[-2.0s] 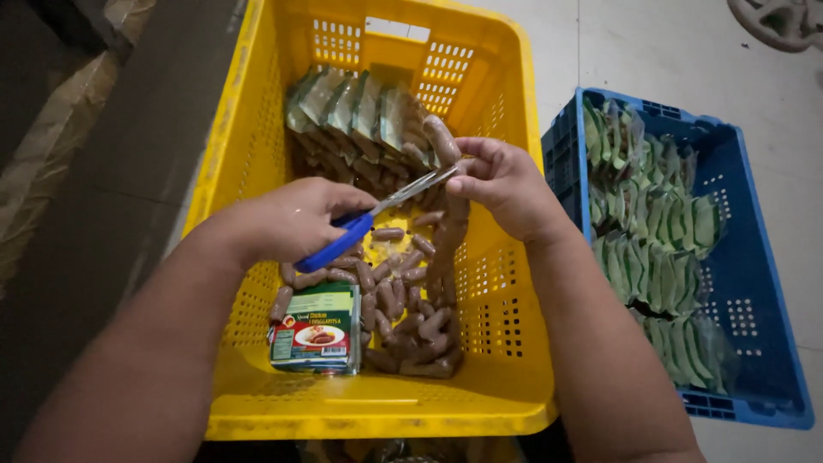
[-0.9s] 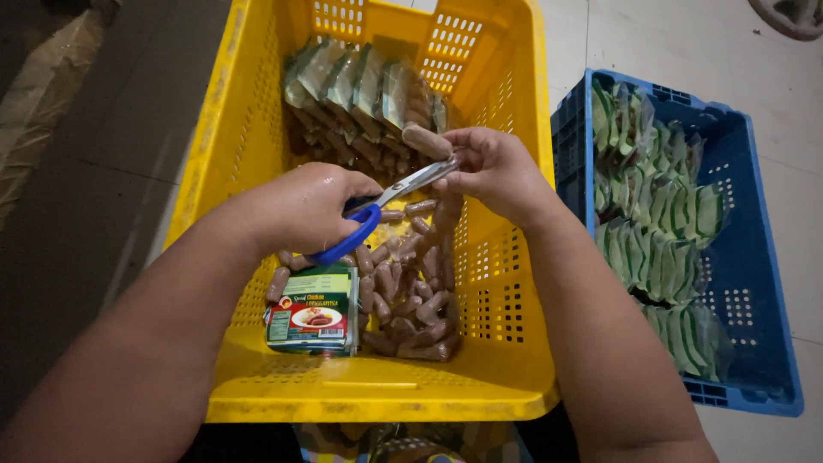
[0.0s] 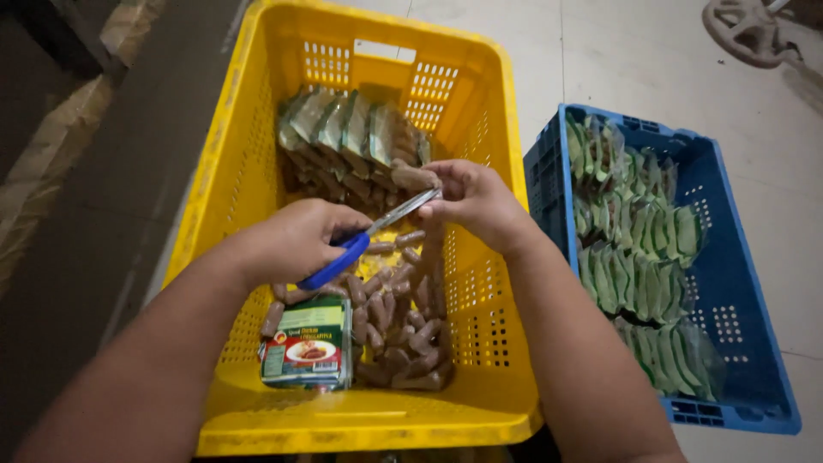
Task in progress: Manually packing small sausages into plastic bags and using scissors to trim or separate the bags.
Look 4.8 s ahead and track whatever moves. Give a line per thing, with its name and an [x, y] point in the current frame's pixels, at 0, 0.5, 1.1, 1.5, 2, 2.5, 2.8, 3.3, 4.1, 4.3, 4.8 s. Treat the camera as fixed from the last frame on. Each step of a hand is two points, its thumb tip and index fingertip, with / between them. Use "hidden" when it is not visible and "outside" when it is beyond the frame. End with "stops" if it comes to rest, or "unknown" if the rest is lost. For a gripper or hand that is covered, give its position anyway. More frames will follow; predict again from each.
blue-handled scissors: [370, 231] [366, 224] [360, 227] [358, 234] [382, 246] [366, 210] [351, 200] [366, 223] [372, 233] [386, 241] [379, 221]
string of linked sausages: [433, 242] [435, 242] [432, 250] [441, 234] [431, 242] [430, 230] [439, 234] [437, 235] [441, 229] [438, 231] [441, 222]
left hand: [355, 276]/[382, 249] [353, 261]/[373, 227] [344, 264]/[367, 223] [337, 261]/[350, 221] [363, 275]/[365, 247] [353, 260]/[370, 219] [344, 229]/[356, 199] [349, 259]/[369, 219] [353, 262]/[363, 226] [368, 272]/[375, 237] [361, 249]/[377, 218]
right hand: [420, 217]/[422, 167] [425, 205]/[433, 182] [416, 220]/[415, 197] [441, 170]/[450, 156] [427, 178]/[438, 163] [417, 237]/[412, 214] [430, 200]/[431, 201] [430, 200]/[427, 201] [447, 168]/[443, 161] [445, 167]/[439, 161] [419, 199]/[413, 187]

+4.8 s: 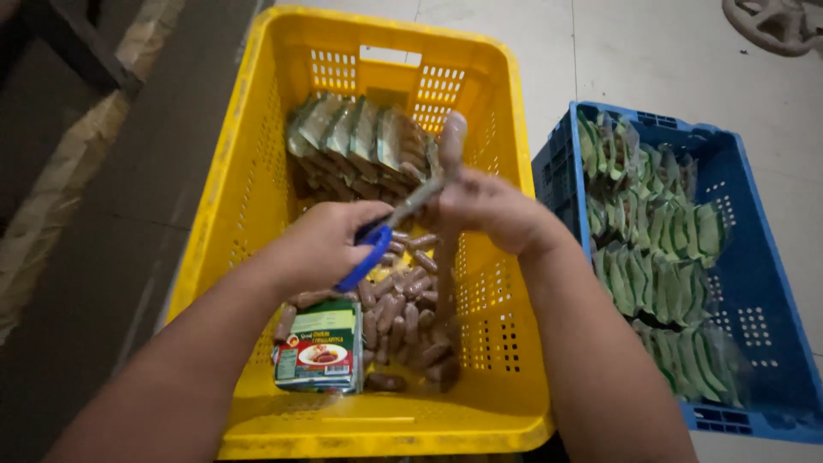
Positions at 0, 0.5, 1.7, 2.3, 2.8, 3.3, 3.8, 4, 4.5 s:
blue-handled scissors: [387, 225] [362, 219] [370, 224] [398, 240] [363, 197] [374, 226] [377, 224] [376, 221] [388, 239]
string of linked sausages: [449, 225] [440, 237] [447, 226] [441, 236] [439, 215] [441, 220] [439, 220] [442, 229] [441, 207]
left hand: [370, 254]/[386, 223] [356, 254]/[372, 222] [352, 253]/[368, 217] [377, 270]/[384, 243] [360, 240]/[366, 198] [364, 255]/[378, 216] [358, 256]/[377, 222] [360, 259]/[376, 226] [368, 269]/[376, 235]
right hand: [426, 203]/[421, 191] [448, 189]/[434, 176] [460, 172]/[447, 160] [453, 171]/[437, 161] [433, 204]/[431, 191] [440, 198]/[433, 174] [433, 202]/[431, 184] [447, 179]/[450, 164] [444, 172]/[458, 161]

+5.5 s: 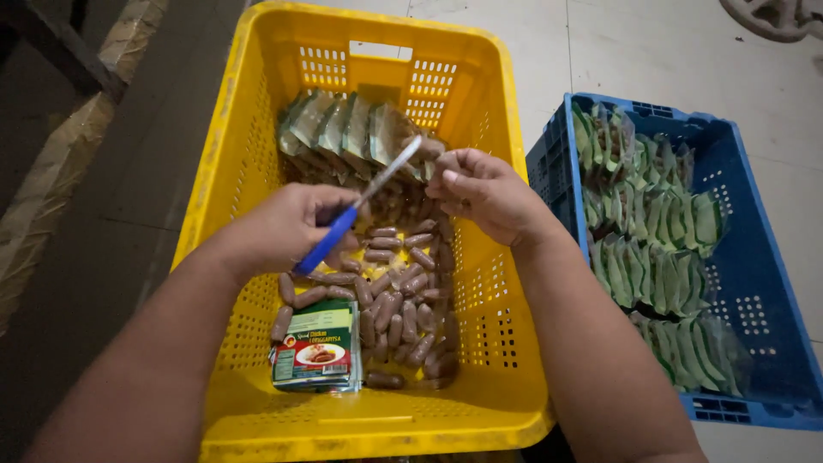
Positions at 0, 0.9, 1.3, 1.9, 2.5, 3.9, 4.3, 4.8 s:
blue-handled scissors: [358, 206] [376, 221] [338, 174] [315, 150] [323, 158] [354, 188] [359, 206] [362, 223]
string of linked sausages: [445, 170] [417, 166] hidden hidden hidden hidden hidden hidden
left hand: [357, 249]/[365, 206] [371, 246]/[379, 211] [330, 202]/[334, 165] [305, 184]/[311, 150] [320, 199]/[314, 180] [346, 225]/[354, 181] [349, 239]/[361, 190] [344, 258]/[367, 214]
right hand: [446, 177]/[442, 163] [423, 194]/[422, 205] [435, 186]/[436, 178] [341, 267]/[329, 249] [277, 278]/[290, 284] [425, 171]/[422, 162] [412, 180]/[403, 176] [425, 196]/[415, 165]

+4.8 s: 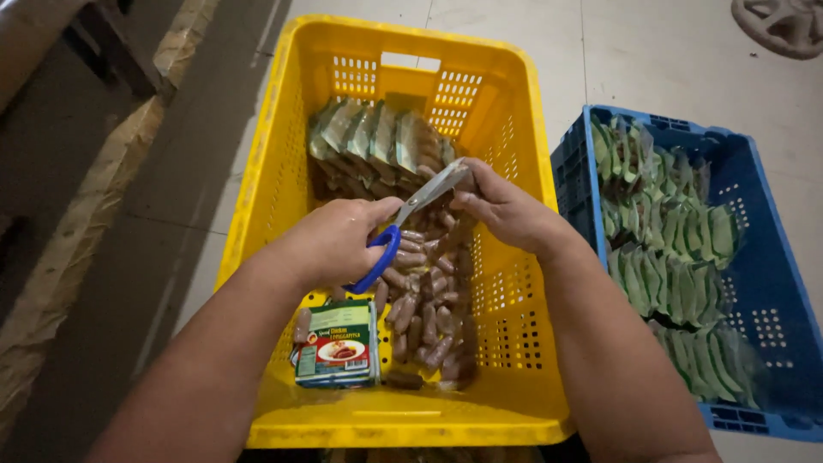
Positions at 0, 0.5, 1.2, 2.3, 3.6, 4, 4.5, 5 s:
blue-handled scissors: [399, 221] [393, 219] [400, 228] [384, 204] [403, 225] [403, 221] [367, 173] [392, 210]
string of linked sausages: [457, 231] [458, 226] [440, 227] [458, 215] [446, 207] [450, 200] [431, 221] [447, 222]
left hand: [383, 254]/[403, 213] [367, 258]/[382, 219] [384, 256]/[384, 226] [377, 246]/[393, 203] [384, 252]/[386, 224] [386, 253]/[399, 226] [360, 218]/[372, 172] [385, 254]/[394, 204]
right hand: [457, 197]/[447, 168] [461, 190]/[454, 164] [436, 177]/[441, 149] [477, 159]/[464, 152] [464, 159]/[457, 144] [469, 146]/[452, 127] [449, 168]/[437, 154] [458, 178]/[444, 170]

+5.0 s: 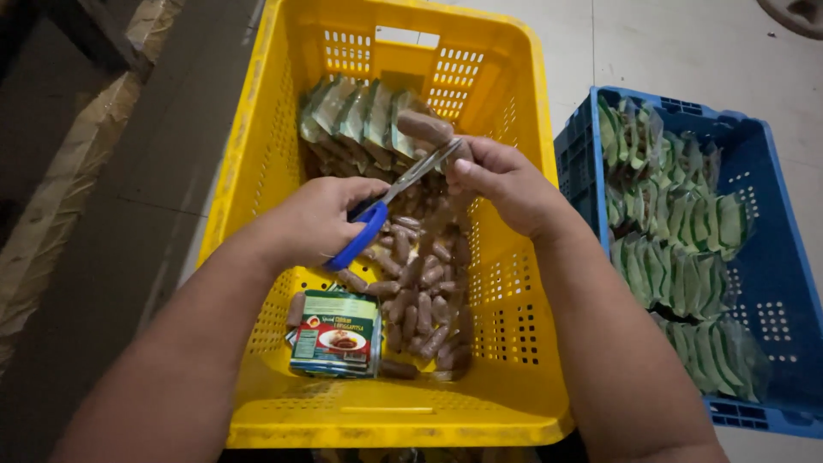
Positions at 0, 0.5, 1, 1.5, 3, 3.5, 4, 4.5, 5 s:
blue-handled scissors: [386, 199] [383, 199] [400, 222] [402, 217] [385, 201] [377, 201] [389, 218] [367, 172] [377, 198]
string of linked sausages: [444, 212] [452, 217] [438, 219] [437, 214] [434, 215] [437, 206] [433, 202] [425, 172] [447, 196]
left hand: [377, 247]/[388, 192] [365, 234]/[381, 194] [381, 247]/[385, 217] [385, 245]/[387, 222] [374, 235]/[385, 194] [363, 236]/[370, 196] [376, 245]/[371, 225] [370, 211]/[378, 169] [374, 245]/[383, 201]
right hand: [456, 166]/[441, 156] [453, 161]/[446, 169] [448, 151]/[442, 133] [463, 129]/[454, 125] [430, 182]/[435, 165] [456, 139]/[465, 126] [436, 149]/[443, 140] [423, 178]/[420, 160] [442, 165]/[439, 139]

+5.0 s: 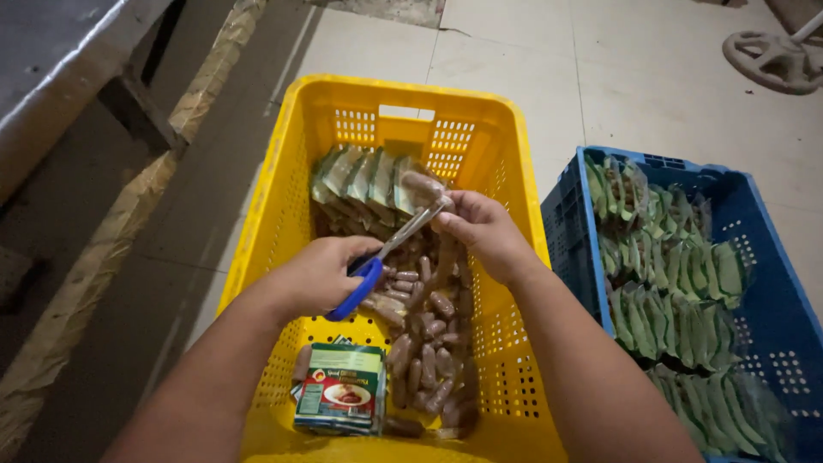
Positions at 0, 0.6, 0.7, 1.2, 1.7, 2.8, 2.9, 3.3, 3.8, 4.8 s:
blue-handled scissors: [381, 255] [381, 257] [378, 252] [391, 270] [357, 223] [353, 225] [355, 224] [355, 227] [385, 251] [399, 259]
string of linked sausages: [446, 251] [441, 263] [443, 251] [438, 250] [416, 270] hidden hidden hidden hidden hidden
string of linked sausages: hidden hidden hidden hidden hidden [423, 263] [421, 237] [421, 234] [473, 246] [468, 278]
left hand: [378, 298]/[387, 257] [371, 294]/[380, 257] [368, 287]/[377, 254] [377, 296]/[379, 269] [346, 271]/[356, 232] [340, 256]/[343, 218] [343, 255]/[344, 217] [343, 258]/[345, 225] [377, 278]/[397, 256] [391, 305]/[406, 258]
right hand: [441, 223]/[437, 200] [427, 236]/[427, 225] [437, 217]/[441, 204] [432, 207]/[440, 195] [427, 263]/[422, 230] [389, 243]/[393, 238] [399, 205]/[414, 200] [415, 224]/[415, 210] [460, 214]/[456, 195] [455, 253]/[418, 219]

